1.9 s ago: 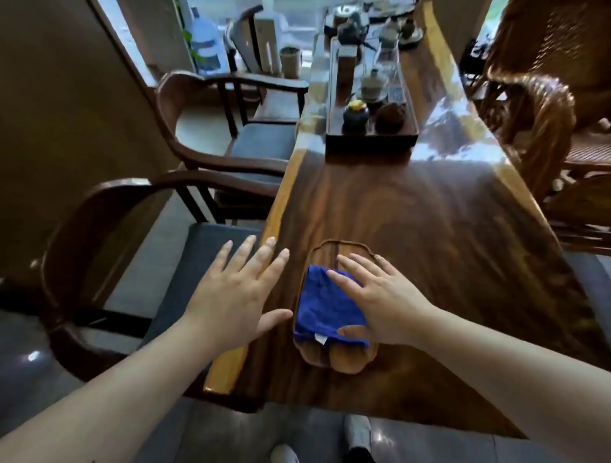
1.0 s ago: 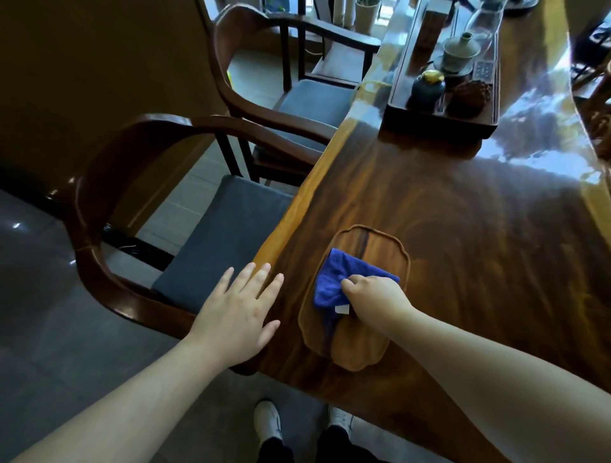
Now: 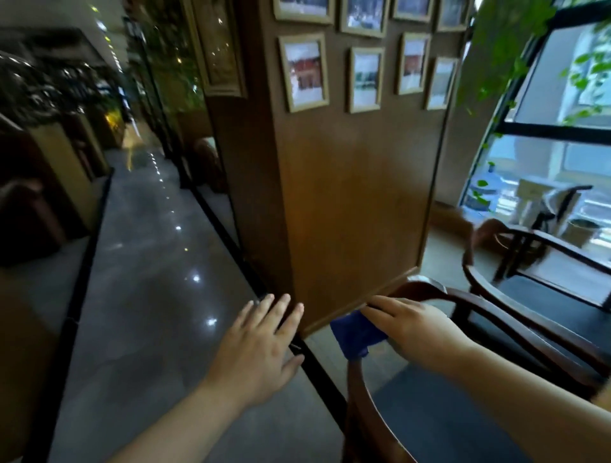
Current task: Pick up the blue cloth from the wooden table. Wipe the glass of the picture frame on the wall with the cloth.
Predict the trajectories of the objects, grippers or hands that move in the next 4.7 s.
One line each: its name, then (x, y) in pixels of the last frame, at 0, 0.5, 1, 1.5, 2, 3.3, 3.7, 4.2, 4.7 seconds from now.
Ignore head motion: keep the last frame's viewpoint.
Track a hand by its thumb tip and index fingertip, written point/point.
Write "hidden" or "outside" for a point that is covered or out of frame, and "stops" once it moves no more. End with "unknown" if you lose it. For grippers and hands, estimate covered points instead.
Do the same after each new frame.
blue cloth: (358, 331) (318, 227) (306, 177) (319, 147) (330, 110) (299, 94) (302, 65) (310, 74) (307, 98)
left hand: (301, 358)/(294, 312) (281, 241)/(281, 214) (281, 172)/(279, 153) (288, 141)/(289, 123) (297, 122)/(298, 103) (297, 109)/(287, 83) stops
right hand: (391, 345)/(364, 315) (340, 234)/(327, 217) (315, 176)/(314, 170) (330, 146)/(328, 145) (333, 105)/(332, 111) (305, 99)/(297, 91) (309, 70)/(303, 60) (314, 80)/(309, 71) (310, 103)/(305, 96)

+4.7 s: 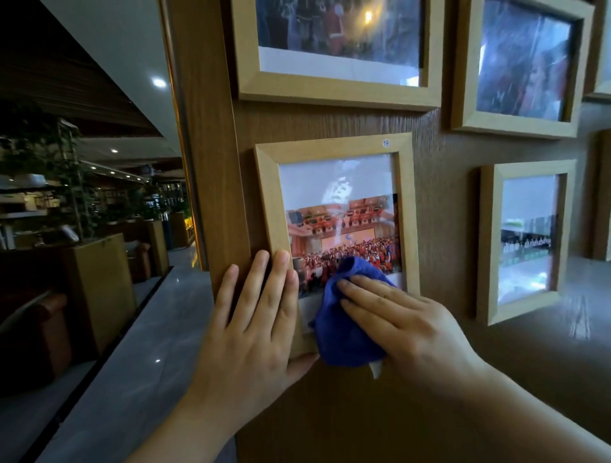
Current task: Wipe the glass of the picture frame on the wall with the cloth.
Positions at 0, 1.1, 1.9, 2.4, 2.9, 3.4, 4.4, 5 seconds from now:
blue cloth: (349, 315) (384, 265) (583, 245) (519, 209) (522, 240) (524, 283) (515, 222) (542, 266)
left hand: (317, 342)/(284, 267) (347, 340)/(301, 259) (518, 299)/(505, 230) (502, 249)/(484, 192) (504, 264)/(485, 199) (506, 271)/(487, 199) (503, 273)/(490, 199) (505, 269)/(490, 199)
right hand: (362, 326)/(343, 300) (406, 273)/(382, 252) (605, 264)/(584, 227) (533, 225)/(523, 197) (538, 249)/(522, 228) (538, 292)/(513, 275) (539, 229)/(517, 205) (554, 275)/(538, 252)

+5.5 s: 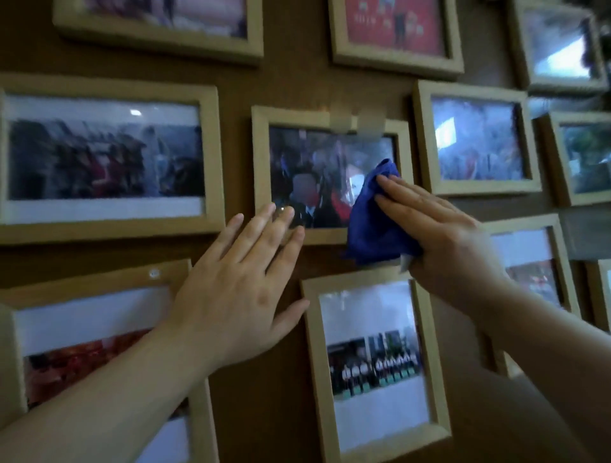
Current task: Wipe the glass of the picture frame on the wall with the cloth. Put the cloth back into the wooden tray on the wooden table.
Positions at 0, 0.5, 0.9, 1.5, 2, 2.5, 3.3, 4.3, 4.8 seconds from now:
blue cloth: (377, 218) (260, 145) (350, 157) (320, 204) (317, 201) (362, 197) (343, 236) outside hidden
left hand: (305, 295)/(292, 225) (269, 249)/(250, 191) (270, 242)/(252, 188) (269, 240)/(251, 187) (274, 248)/(255, 194) (274, 249)/(255, 193) (290, 292)/(273, 219) outside unknown
right hand: (390, 237)/(378, 198) (289, 165)/(268, 131) (371, 177)/(359, 144) (342, 227)/(325, 197) (331, 218)/(316, 193) (378, 221)/(367, 198) (369, 248)/(345, 215) unknown

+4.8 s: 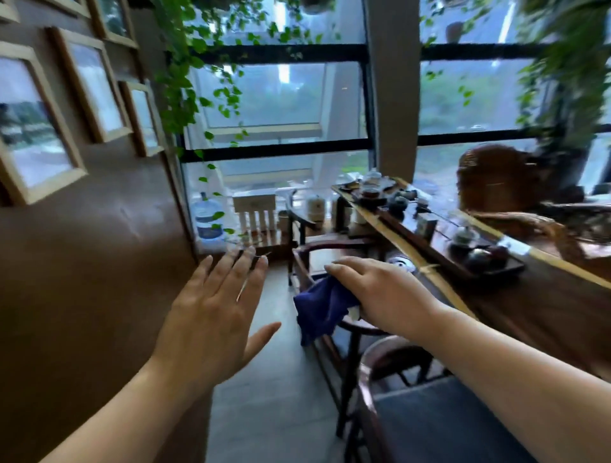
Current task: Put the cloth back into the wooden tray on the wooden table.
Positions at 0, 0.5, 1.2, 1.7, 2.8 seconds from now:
blue cloth: (324, 306) outside outside outside outside
left hand: (275, 321)/(255, 263) outside/(585, 371) outside outside outside
right hand: (354, 294)/(329, 267) outside outside outside outside

